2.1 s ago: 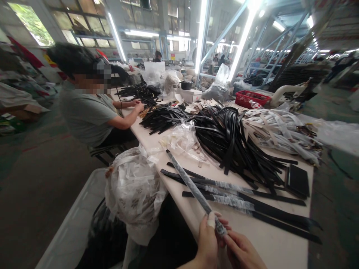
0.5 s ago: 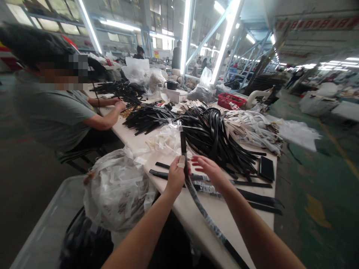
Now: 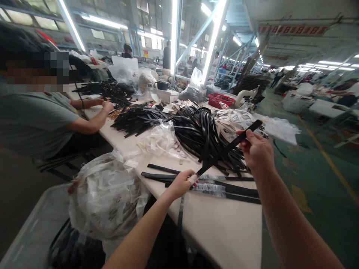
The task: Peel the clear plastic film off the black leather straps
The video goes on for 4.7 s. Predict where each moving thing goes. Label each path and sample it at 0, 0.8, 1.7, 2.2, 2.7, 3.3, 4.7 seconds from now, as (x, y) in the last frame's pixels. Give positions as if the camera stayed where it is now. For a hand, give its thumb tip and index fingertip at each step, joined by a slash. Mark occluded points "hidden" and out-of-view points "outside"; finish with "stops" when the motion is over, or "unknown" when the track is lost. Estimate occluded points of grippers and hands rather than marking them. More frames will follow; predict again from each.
black leather strap: hidden hidden hidden (238, 185) (218, 197) (210, 217) (200, 206)
clear plastic sleeve: hidden hidden hidden (186, 156) (191, 160) (188, 168) (184, 168)
left hand: (199, 177)/(199, 183) (189, 181)/(190, 171) (176, 158)/(179, 158) (196, 162)/(198, 163) (191, 166)/(196, 166) (197, 178)/(197, 183) (195, 187)/(194, 197)
right hand: (248, 131)/(242, 133) (209, 156)/(207, 152) unknown

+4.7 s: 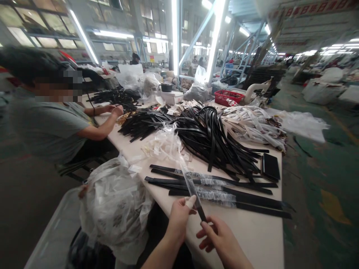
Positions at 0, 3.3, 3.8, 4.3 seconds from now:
black leather strap: (204, 220) (205, 214) (210, 228) (211, 228)
clear plastic sleeve: (186, 175) (195, 191) (200, 200) (208, 215)
left hand: (198, 198)/(198, 208) (208, 216)/(210, 222) (206, 215)/(210, 220) (219, 248)/(221, 256)

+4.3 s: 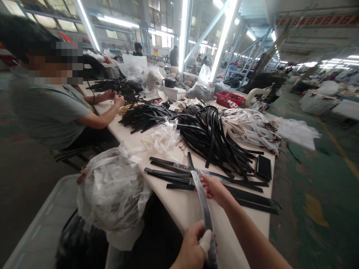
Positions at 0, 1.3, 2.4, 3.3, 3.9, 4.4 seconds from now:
black leather strap: (207, 217) (206, 183) hidden hidden hidden hidden
black leather strap: hidden hidden (220, 209) (212, 229) (213, 231) (213, 233)
clear plastic sleeve: (204, 205) (213, 186) hidden hidden hidden hidden
clear plastic sleeve: hidden hidden (175, 159) (182, 171) (184, 174) (180, 174)
left hand: (213, 234)/(214, 241) (212, 187)/(212, 174) (173, 162)/(179, 159) (190, 180)/(191, 186) stops
right hand: (202, 173)/(199, 182) (245, 170)/(247, 165) (209, 169)/(206, 173) (193, 186)/(192, 189) (192, 189)/(195, 191) (199, 186)/(195, 191)

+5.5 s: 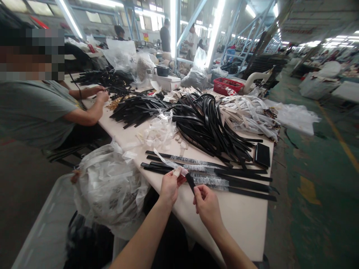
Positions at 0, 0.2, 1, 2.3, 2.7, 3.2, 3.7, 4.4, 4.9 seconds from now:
black leather strap: (197, 196) (198, 196) (199, 203) (204, 218) (204, 219) (202, 223) (198, 213) (186, 195) (177, 184)
clear plastic sleeve: (171, 164) (176, 164) (181, 177) (180, 186) (178, 184) (180, 189) (180, 190) (175, 184) (174, 179)
left hand: (181, 167)/(183, 170) (189, 174)/(190, 178) (192, 188)/(195, 193) (205, 212)/(207, 217) (207, 217)/(209, 220) (200, 211)/(203, 215) (192, 203)/(196, 203) (173, 171)/(179, 173) (168, 168)/(173, 170)
right hand: (196, 187)/(195, 194) (194, 184)/(193, 191) (199, 204)/(196, 215) (209, 226)/(207, 236) (210, 234)/(207, 245) (210, 237)/(209, 250) unknown

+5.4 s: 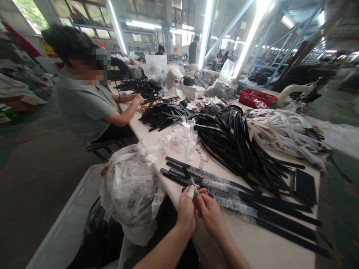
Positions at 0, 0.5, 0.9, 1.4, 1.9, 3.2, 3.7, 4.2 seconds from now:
black leather strap: (199, 200) (212, 225) (206, 224) (208, 219) (231, 218) (196, 201) (229, 193) (222, 196)
clear plastic sleeve: (197, 197) (212, 223) (208, 229) (211, 229) (230, 217) (208, 212) (212, 189) (222, 196)
left hand: (193, 185)/(196, 185) (195, 188)/(197, 187) (193, 183)/(195, 182) (196, 194)/(194, 188) (254, 239)/(248, 228) (229, 177)/(231, 181) (233, 206)/(241, 200) (230, 200)/(233, 184)
right hand: (197, 196)/(196, 208) (184, 170)/(188, 177) (191, 143)/(190, 140) outside unknown

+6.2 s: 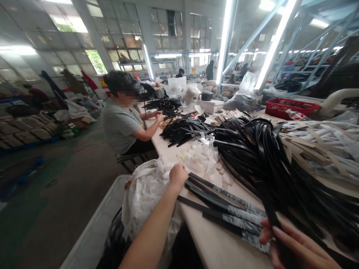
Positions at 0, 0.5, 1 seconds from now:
clear plastic sleeve: (183, 166) (222, 200) (219, 197)
left hand: (186, 170)/(185, 169) (226, 197)/(227, 203) (232, 209)/(233, 217)

